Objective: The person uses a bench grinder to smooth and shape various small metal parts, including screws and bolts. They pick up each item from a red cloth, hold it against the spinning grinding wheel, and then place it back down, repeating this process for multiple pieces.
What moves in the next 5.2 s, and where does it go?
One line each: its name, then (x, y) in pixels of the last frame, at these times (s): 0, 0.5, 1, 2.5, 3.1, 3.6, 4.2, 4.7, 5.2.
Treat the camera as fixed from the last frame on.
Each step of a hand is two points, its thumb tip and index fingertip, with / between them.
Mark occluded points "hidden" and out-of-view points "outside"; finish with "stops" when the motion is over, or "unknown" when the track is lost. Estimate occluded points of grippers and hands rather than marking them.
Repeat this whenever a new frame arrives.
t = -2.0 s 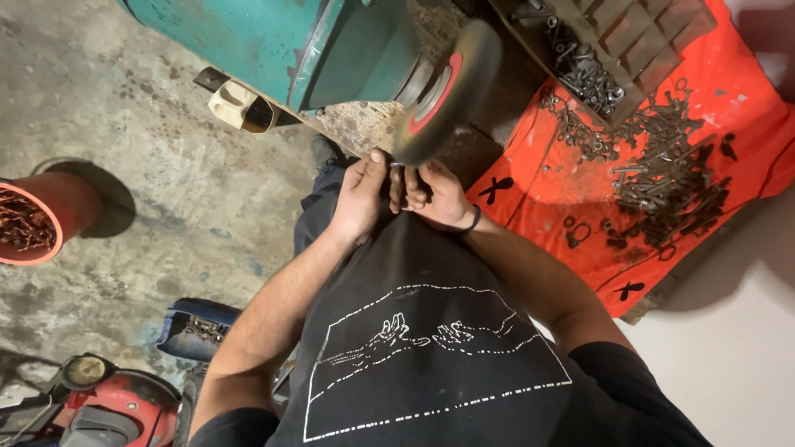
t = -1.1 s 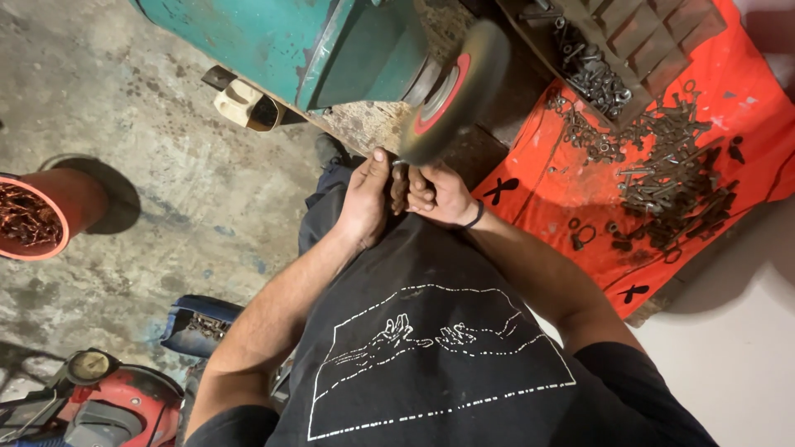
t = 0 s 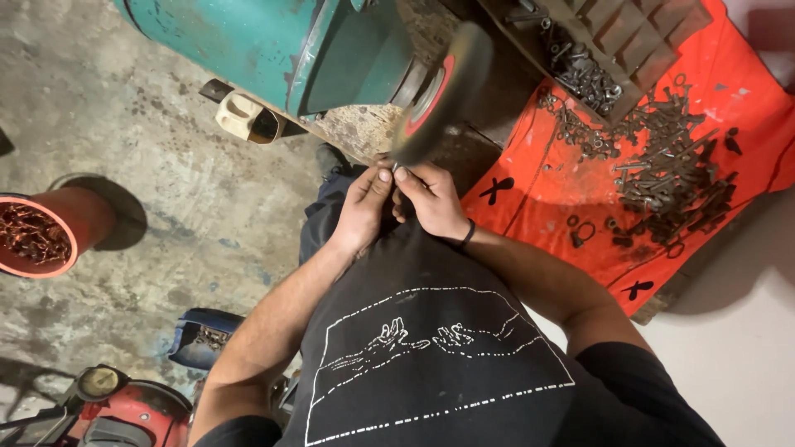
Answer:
small metal nut: (395, 168) (392, 170) (402, 199) hidden hidden hidden hidden hidden hidden
small metal nut: hidden hidden hidden hidden hidden (474, 182) (370, 189) (354, 154) (343, 155)
left hand: (385, 172)/(403, 174) (382, 176)/(401, 171) (406, 207)/(404, 194) (427, 241)/(422, 235) (438, 248)/(438, 236) (443, 207)/(443, 182) (368, 197)/(369, 187) (337, 166)/(344, 153) (329, 161)/(331, 159)
right hand: (400, 172)/(383, 167) (397, 177)/(382, 172) (425, 211)/(427, 195) (624, 133)/(637, 127) (546, 131)/(552, 128) (480, 183)/(485, 178) (379, 194)/(381, 185) (358, 163)/(353, 161) (351, 161)/(349, 159)

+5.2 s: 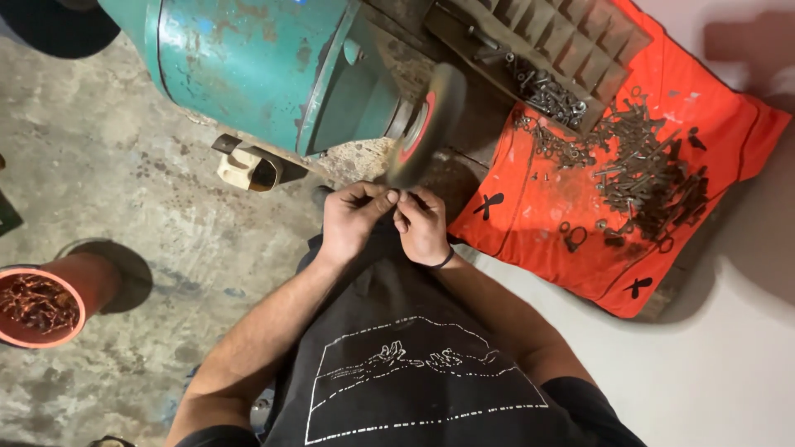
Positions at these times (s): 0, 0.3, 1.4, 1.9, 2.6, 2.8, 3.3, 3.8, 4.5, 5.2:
small metal nut: (399, 191) (393, 188) (394, 193) (395, 189) (401, 190) (402, 191) (402, 188) (404, 197) (407, 216) (408, 203)
left hand: (391, 196)/(390, 195) (385, 190)/(384, 191) (385, 201)/(387, 195) (388, 192)/(391, 199) (390, 193)/(389, 196) (391, 192)/(388, 196) (392, 189)/(387, 197) (394, 202)/(392, 213) (404, 222)/(405, 228) (401, 210)/(398, 202)
right hand: (403, 196)/(401, 195) (396, 193)/(394, 189) (398, 199)/(402, 191) (402, 191)/(404, 189) (409, 185)/(405, 192) (411, 184)/(407, 193) (410, 182)/(407, 189) (416, 186)/(412, 200) (415, 220)/(413, 205) (417, 209)/(412, 203)

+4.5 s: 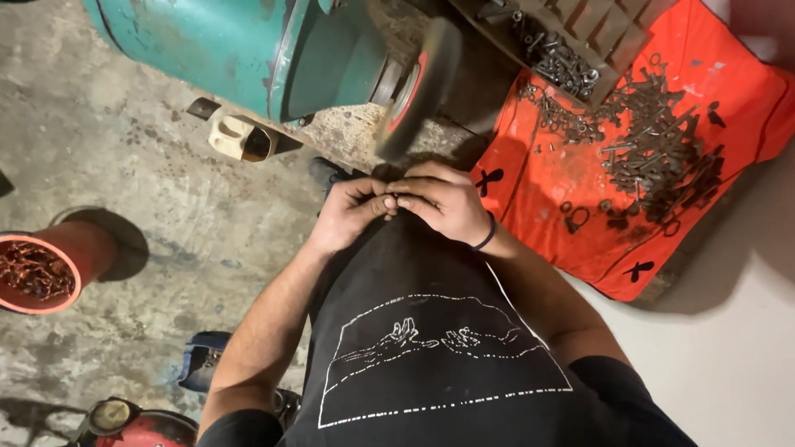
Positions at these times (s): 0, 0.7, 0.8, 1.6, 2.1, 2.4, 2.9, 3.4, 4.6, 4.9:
small metal nut: (393, 195) (394, 181) (394, 179) (392, 173) (391, 173) (389, 173) (386, 173) hidden (421, 137) (404, 148)
left hand: (391, 201)/(393, 206) (385, 188)/(382, 180) (386, 187)/(382, 181) (388, 172)/(387, 172) (389, 172)/(388, 171) (385, 172)/(387, 170) (382, 171)/(383, 173) (384, 168)/(385, 167) (405, 146)/(410, 142) (394, 153)/(402, 155)
right hand: (400, 200)/(397, 184) (405, 186)/(399, 180) (407, 182)/(399, 177) (410, 164)/(404, 163) (409, 161)/(403, 162) (407, 161)/(401, 164) (407, 158)/(396, 167) (418, 156)/(411, 171) (438, 122)/(430, 136) (429, 135)/(421, 149)

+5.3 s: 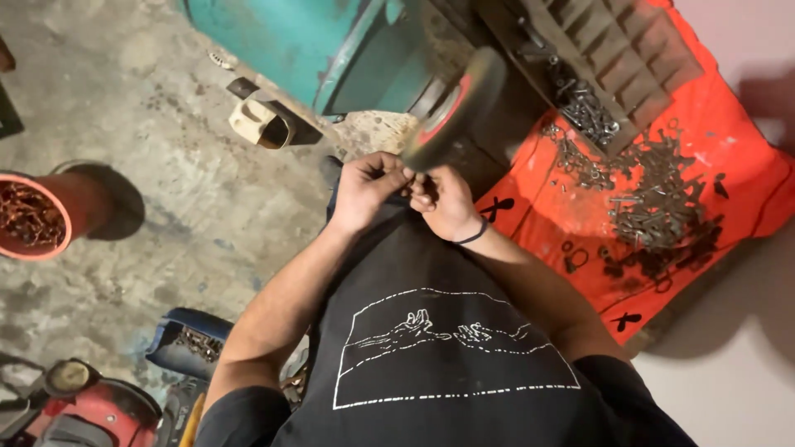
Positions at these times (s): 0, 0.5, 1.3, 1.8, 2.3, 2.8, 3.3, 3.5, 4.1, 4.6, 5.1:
small metal nut: hidden hidden hidden hidden (489, 216) (420, 210) (375, 147) (378, 147) (385, 190) (385, 191) (383, 174)
thin metal screw: hidden hidden hidden hidden (490, 216) (443, 209) hidden hidden hidden (392, 191) (390, 176)
left hand: (407, 172)/(408, 176) (414, 186)/(411, 184) (428, 201)/(426, 209) (444, 212)/(444, 208) (483, 218)/(488, 207) (415, 212)/(416, 211) (369, 151)/(371, 151) (374, 148)/(374, 151) (375, 191)/(374, 187) (375, 194)/(374, 189) (373, 183)/(373, 172)
right hand: (433, 165)/(421, 180) (427, 181)/(421, 184) (588, 154)/(595, 146) (499, 178)/(503, 170) (493, 221)/(493, 217) (443, 216)/(448, 211) (383, 154)/(371, 152) (386, 155)/(374, 153) (388, 193)/(377, 172) (394, 196)/(393, 183) (394, 177)/(390, 175)

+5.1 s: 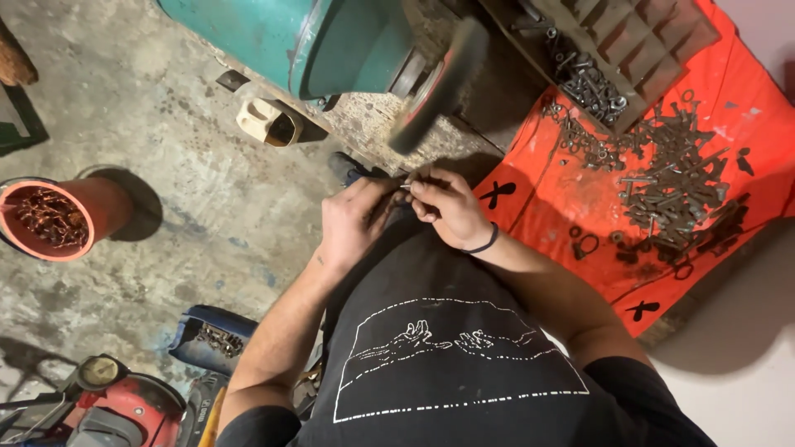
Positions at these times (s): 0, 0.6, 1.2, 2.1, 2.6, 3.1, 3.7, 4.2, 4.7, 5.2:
small metal nut: (405, 186) (401, 168) (401, 170) (401, 167) (403, 175) (401, 165) (407, 171) (400, 169) (408, 174) (402, 181)
left hand: (396, 198)/(395, 187) (395, 170)/(391, 168) (394, 169)/(390, 169) (394, 167)/(391, 163) (394, 180)/(391, 174) (393, 167)/(391, 160) (397, 170)/(395, 169) (393, 172)/(391, 164) (396, 177)/(393, 173) (391, 188)/(392, 177)
right hand: (416, 188)/(411, 186) (416, 166)/(414, 166) (417, 163)/(412, 162) (419, 162)/(413, 174) (414, 175)/(414, 168) (417, 163)/(410, 164) (419, 164)/(416, 170) (416, 163)/(410, 168) (422, 172)/(418, 178) (413, 180)/(409, 183)

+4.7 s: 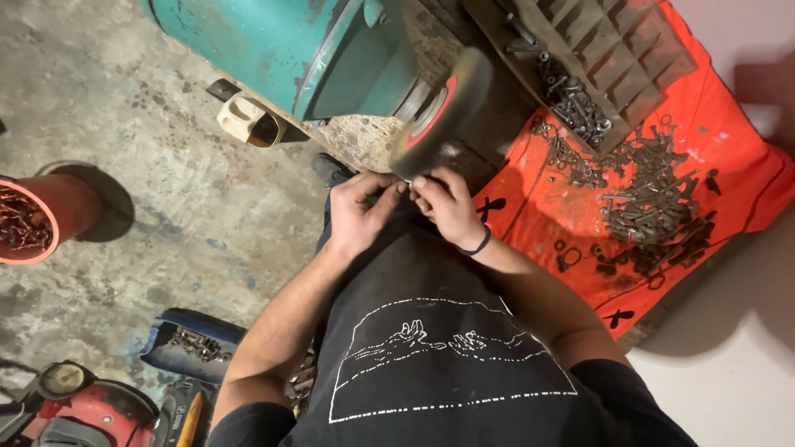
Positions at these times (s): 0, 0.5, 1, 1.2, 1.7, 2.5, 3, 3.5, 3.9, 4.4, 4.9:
small metal nut: hidden hidden hidden hidden hidden hidden hidden (600, 217) (555, 225) (455, 205) (436, 165)
thin metal screw: (412, 184) (408, 190) hidden hidden hidden (594, 218) (596, 221) (599, 221) (551, 224) (458, 206) (440, 167)
left hand: (397, 185)/(394, 181) (392, 196)/(393, 186) (396, 178)/(393, 172) (397, 182)/(396, 178) (393, 204)/(385, 210) (557, 168)/(578, 148) (561, 151)/(577, 137) (598, 219)/(594, 213) (557, 226)/(555, 222) (447, 212)/(449, 202) (428, 169)/(428, 165)
right hand: (421, 180)/(417, 186) (412, 188)/(408, 191) (422, 170)/(415, 181) (418, 174)/(409, 177) (560, 121)/(570, 122) (597, 220)/(598, 216) (598, 223)/(597, 221) (602, 223)/(606, 210) (557, 227)/(550, 221) (462, 206)/(456, 204) (446, 167)/(441, 172)

